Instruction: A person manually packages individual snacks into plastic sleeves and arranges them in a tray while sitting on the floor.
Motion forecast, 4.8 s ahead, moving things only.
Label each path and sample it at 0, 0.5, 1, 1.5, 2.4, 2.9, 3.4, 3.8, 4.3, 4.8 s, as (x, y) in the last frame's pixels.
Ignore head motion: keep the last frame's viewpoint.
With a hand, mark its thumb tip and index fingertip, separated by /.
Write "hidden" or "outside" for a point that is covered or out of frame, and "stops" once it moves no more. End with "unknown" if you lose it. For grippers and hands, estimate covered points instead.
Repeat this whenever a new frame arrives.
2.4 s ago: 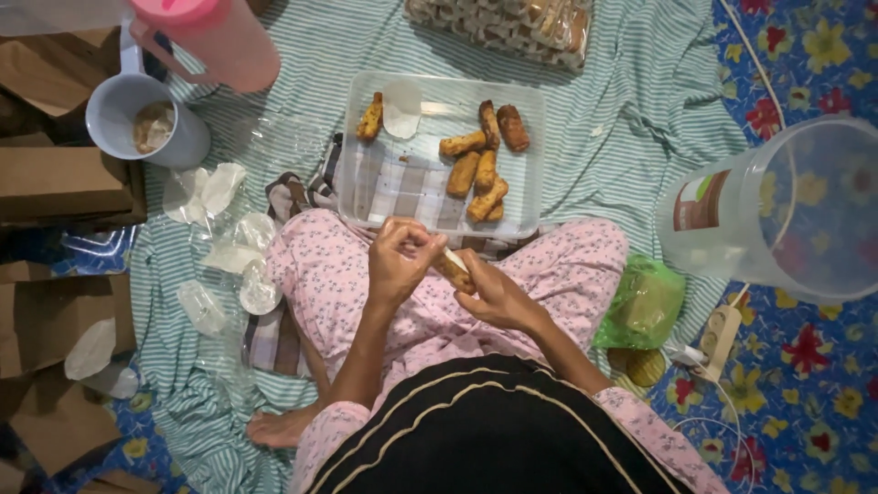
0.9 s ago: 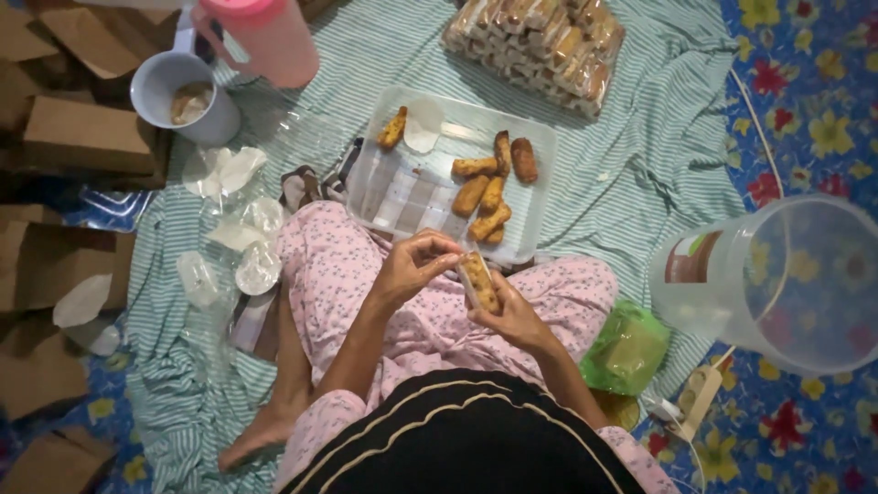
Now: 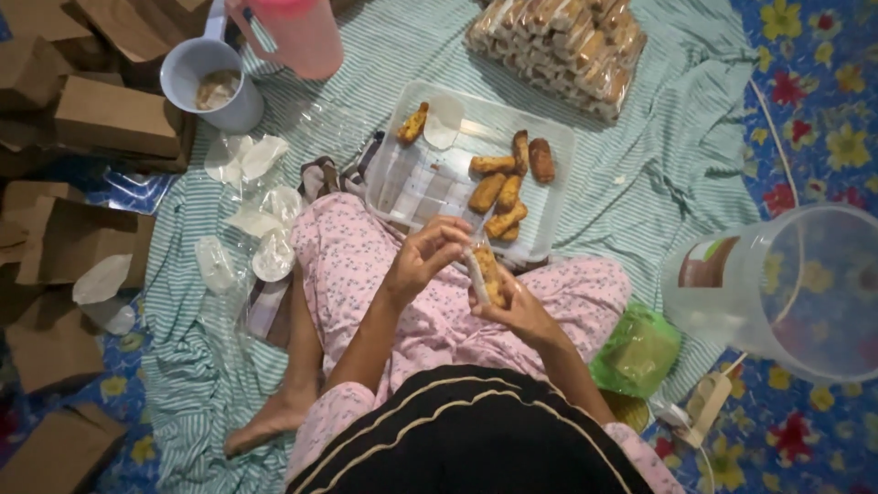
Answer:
snack in clear plastic sleeve: (487, 276) (478, 279) (477, 281) (474, 302) (472, 308) (472, 305) (477, 304) (476, 303) (485, 289) (492, 274)
left hand: (463, 248)/(471, 245) (444, 243)/(472, 245) (442, 237)/(471, 245) (457, 270)/(467, 262) (460, 279)/(464, 276) (462, 276)/(463, 277) (464, 273)/(466, 276) (461, 268)/(465, 267) (457, 238)/(458, 244) (481, 268)/(477, 232)
right hand: (474, 315)/(476, 262) (465, 320)/(464, 276) (470, 324)/(466, 283) (478, 332)/(467, 300) (478, 346)/(460, 305) (480, 344)/(463, 309) (479, 343)/(465, 308) (481, 344)/(467, 303) (483, 331)/(476, 284) (480, 311)/(483, 276)

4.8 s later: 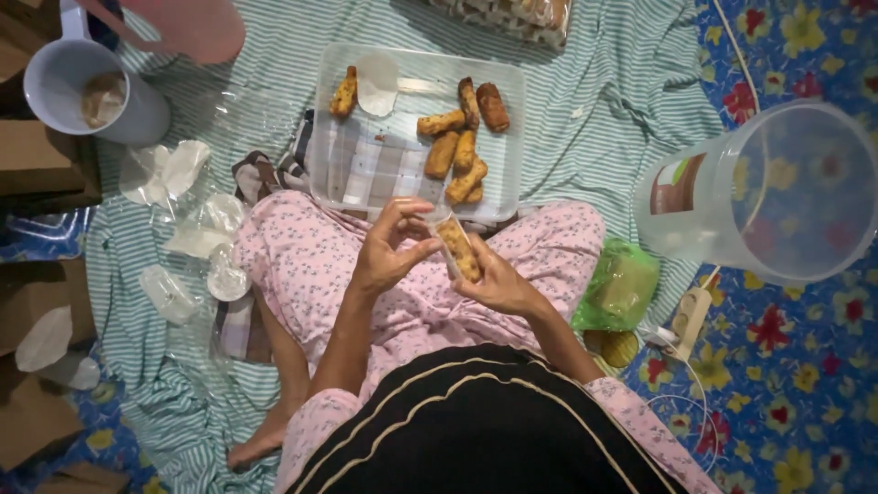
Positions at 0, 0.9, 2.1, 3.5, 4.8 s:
snack in clear plastic sleeve: (457, 247) (477, 218) (470, 227) outside outside
left hand: (443, 245)/(431, 207) (455, 252)/(443, 227) (450, 247)/(444, 233) outside outside
right hand: (453, 286)/(450, 249) (474, 232)/(474, 210) (478, 236)/(493, 209) (536, 207)/(554, 182) (530, 204)/(541, 186)

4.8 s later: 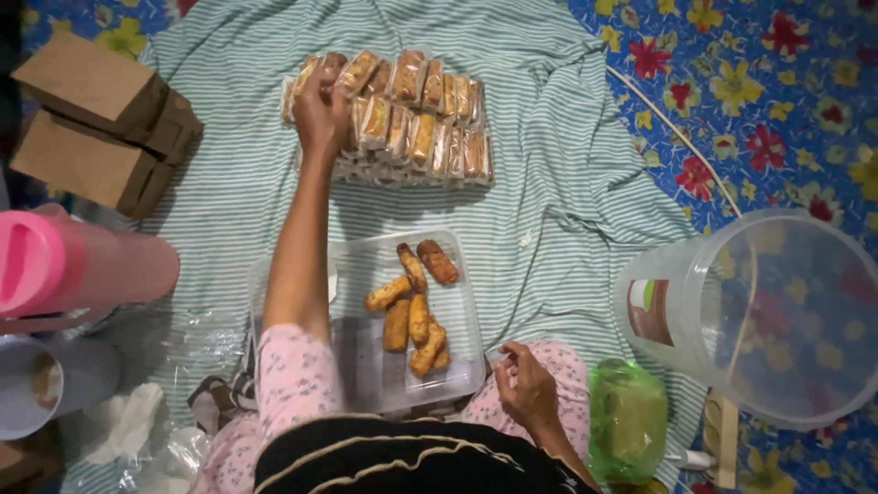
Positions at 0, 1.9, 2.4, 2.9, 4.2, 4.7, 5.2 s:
white paper liner: (134, 419) (134, 419) (134, 419) (134, 419) (134, 419) (204, 395) (304, 373)
left hand: (337, 94)/(335, 80) outside outside outside/(318, 482) (222, 400)/(198, 385) (200, 405)/(193, 399) (308, 385)/(283, 377)

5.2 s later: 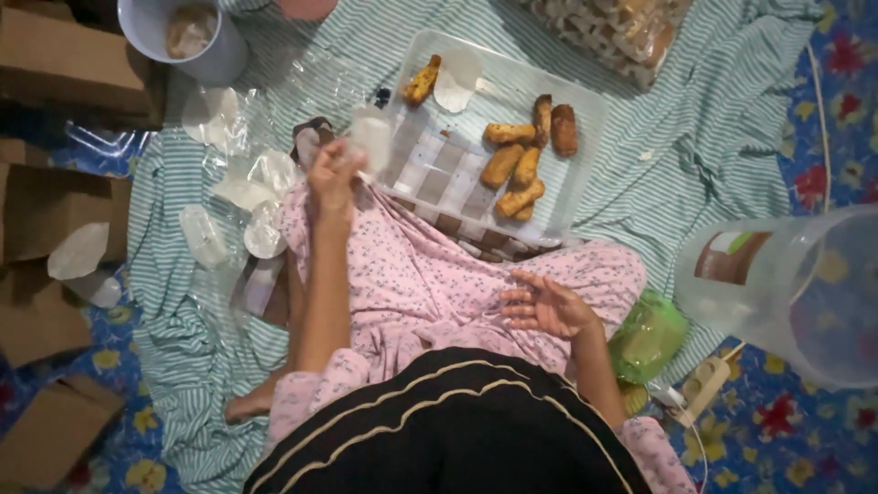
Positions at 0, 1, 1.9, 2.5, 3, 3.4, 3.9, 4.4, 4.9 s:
white paper liner: (369, 140) (453, 168) (458, 171) stops
golden fried snack stick: (510, 133) (510, 133) (505, 137) (500, 140) (501, 140) (502, 139) (502, 138) (476, 167) (452, 168)
left hand: (364, 155)/(343, 137) (442, 165)/(440, 143) (500, 150)/(496, 133) (498, 156)/(494, 135) (502, 160)/(493, 135) (504, 158)/(492, 133) (507, 155)/(493, 135) (475, 180)/(469, 157) (453, 177)/(446, 157)

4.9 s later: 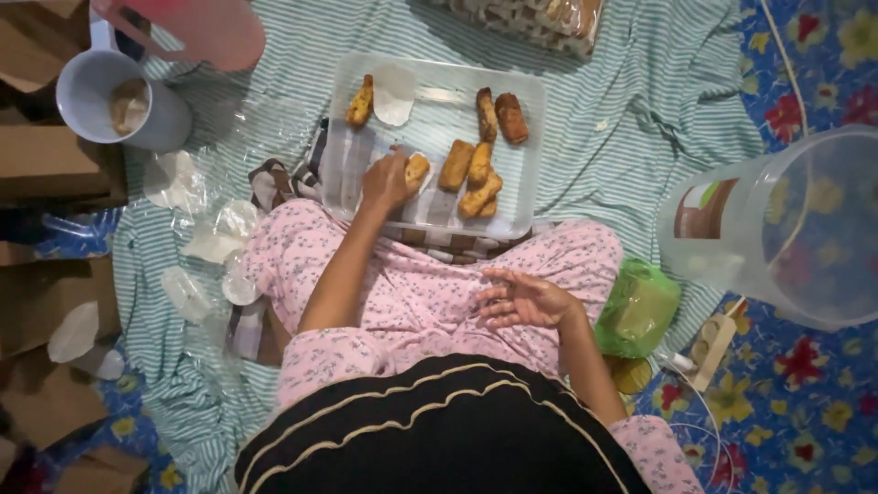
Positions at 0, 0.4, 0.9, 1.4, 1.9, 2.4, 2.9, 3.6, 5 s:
left hand: (416, 182)/(406, 163) (420, 178)/(407, 161) (419, 188)/(400, 167) (408, 200)/(396, 168) (401, 198)/(395, 181) (402, 200)/(404, 204) (420, 205)/(415, 212) (417, 180)/(401, 168) (425, 189)/(406, 170)
right hand: (515, 271)/(483, 270) (516, 269)/(484, 269) (517, 269)/(485, 269) (517, 267)/(485, 268) (518, 265)/(487, 266) (520, 264)/(488, 265) (520, 263)/(488, 264) (519, 260)/(487, 260) (448, 208)/(436, 185)

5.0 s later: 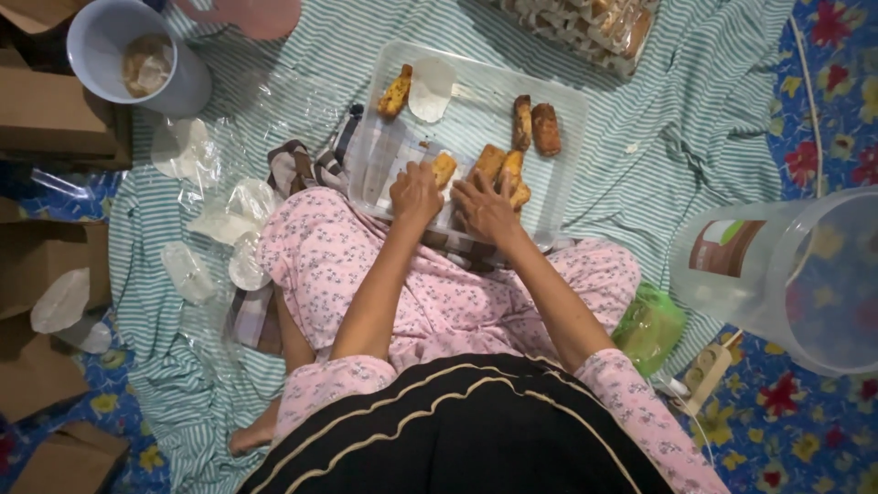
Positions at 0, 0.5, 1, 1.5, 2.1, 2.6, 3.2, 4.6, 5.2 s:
left hand: (440, 193)/(423, 171) (443, 192)/(426, 170) (447, 187)/(423, 170) (416, 197)/(414, 182) (326, 212)/(290, 187) (238, 264)/(199, 268) (204, 380)/(176, 382) (221, 346)/(187, 355) (230, 338)/(195, 347)
right hand: (462, 216)/(453, 191) (466, 214)/(451, 197) (465, 217)/(450, 198) (554, 244)/(562, 220) (567, 255)/(589, 235) (566, 252)/(585, 232) stops

